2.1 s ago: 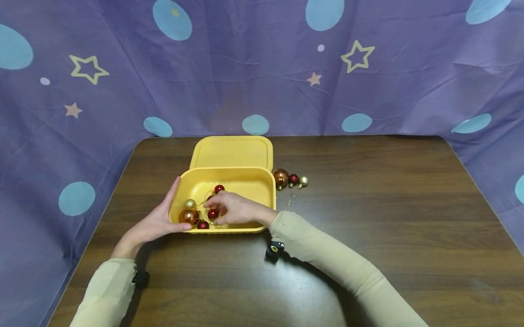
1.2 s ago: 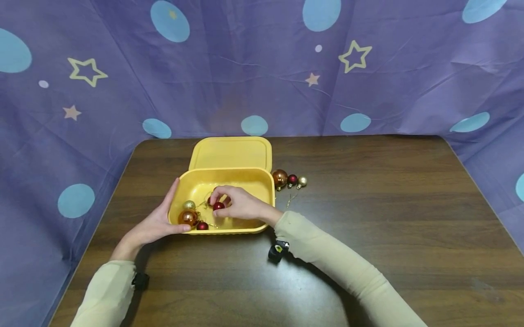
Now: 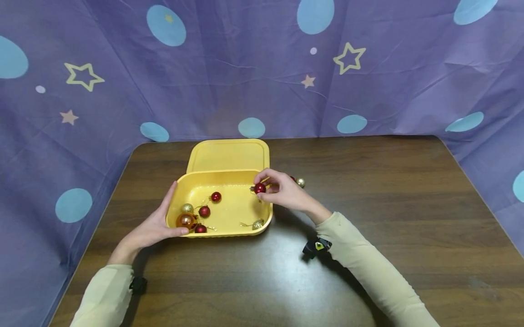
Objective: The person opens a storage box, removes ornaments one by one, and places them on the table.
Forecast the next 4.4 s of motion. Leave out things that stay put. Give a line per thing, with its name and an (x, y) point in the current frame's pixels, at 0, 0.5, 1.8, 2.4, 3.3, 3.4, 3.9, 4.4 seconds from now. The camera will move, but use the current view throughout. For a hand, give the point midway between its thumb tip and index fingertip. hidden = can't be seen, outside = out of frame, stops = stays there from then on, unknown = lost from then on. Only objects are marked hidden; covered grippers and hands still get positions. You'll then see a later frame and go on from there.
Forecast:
small shiny red ball ornament: (260, 189) (275, 183) (310, 184) stops
right hand: (250, 191) (266, 183) (303, 185) (305, 183) (310, 176) (309, 175) (288, 185) (266, 189)

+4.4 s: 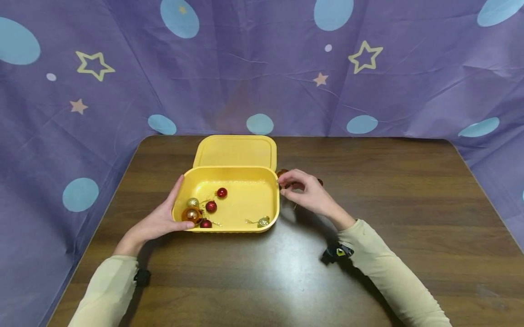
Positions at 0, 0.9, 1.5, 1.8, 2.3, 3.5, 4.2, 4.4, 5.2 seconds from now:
small matte red ball ornament: (206, 223) (206, 223) (206, 223) (206, 223) (206, 223) (209, 222) (223, 209) (228, 206) (255, 193)
right hand: (274, 188) (227, 209) (206, 219) (201, 222) (199, 220) (200, 223) (213, 211) (218, 208) (246, 193)

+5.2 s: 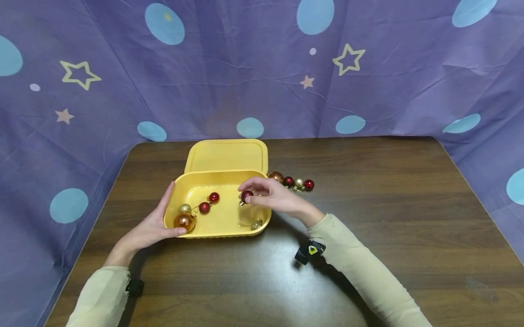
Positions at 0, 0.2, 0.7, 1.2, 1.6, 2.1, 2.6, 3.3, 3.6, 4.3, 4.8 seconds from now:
small matte red ball ornament: (246, 196) (254, 194) (269, 192) (283, 191) (297, 190) (310, 189) (317, 186) stops
right hand: (237, 196) (244, 194) (260, 192) (275, 192) (288, 191) (301, 190) (309, 186) (313, 186) (313, 185) (318, 182) (307, 177)

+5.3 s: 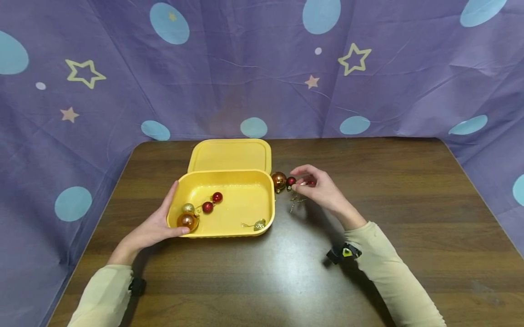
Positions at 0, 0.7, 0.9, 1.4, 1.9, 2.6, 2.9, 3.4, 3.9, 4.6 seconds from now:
large copper ball ornament: (187, 222) (187, 222) (187, 222) (187, 222) (187, 222) (187, 222) (187, 221) (188, 223) (189, 215) (195, 207)
right hand: (287, 181) (249, 192) (238, 198) (219, 210) (202, 220) (187, 222) (184, 221) (184, 223) (182, 217) (189, 206)

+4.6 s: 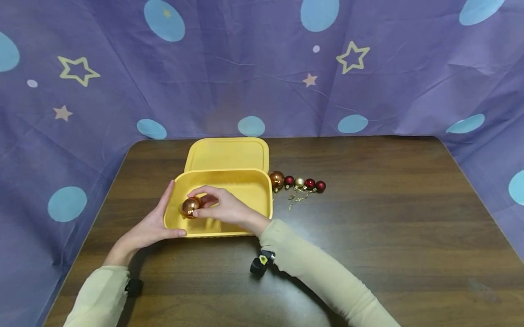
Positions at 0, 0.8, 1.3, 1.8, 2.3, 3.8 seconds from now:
large copper ball ornament: (192, 207) (230, 194) (254, 188) (272, 191) (282, 197) (279, 201)
right hand: (185, 206) (223, 192) (249, 185) (269, 190) (280, 197) (277, 199)

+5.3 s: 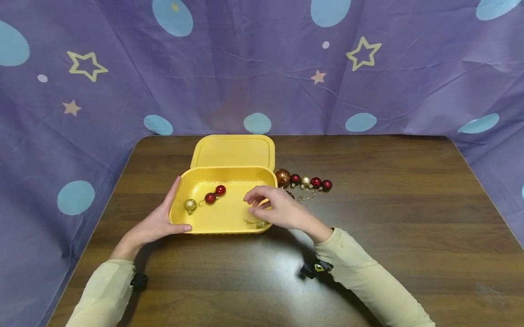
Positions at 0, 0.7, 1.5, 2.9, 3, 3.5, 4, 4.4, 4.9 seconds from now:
gold pinecone ornament: (262, 223) hidden hidden (248, 205) (251, 204) (261, 205) (283, 187) (296, 187) (305, 192)
right hand: (242, 207) (230, 214) (228, 224) (238, 205) (241, 204) (256, 206) (277, 188) (293, 187) (298, 193)

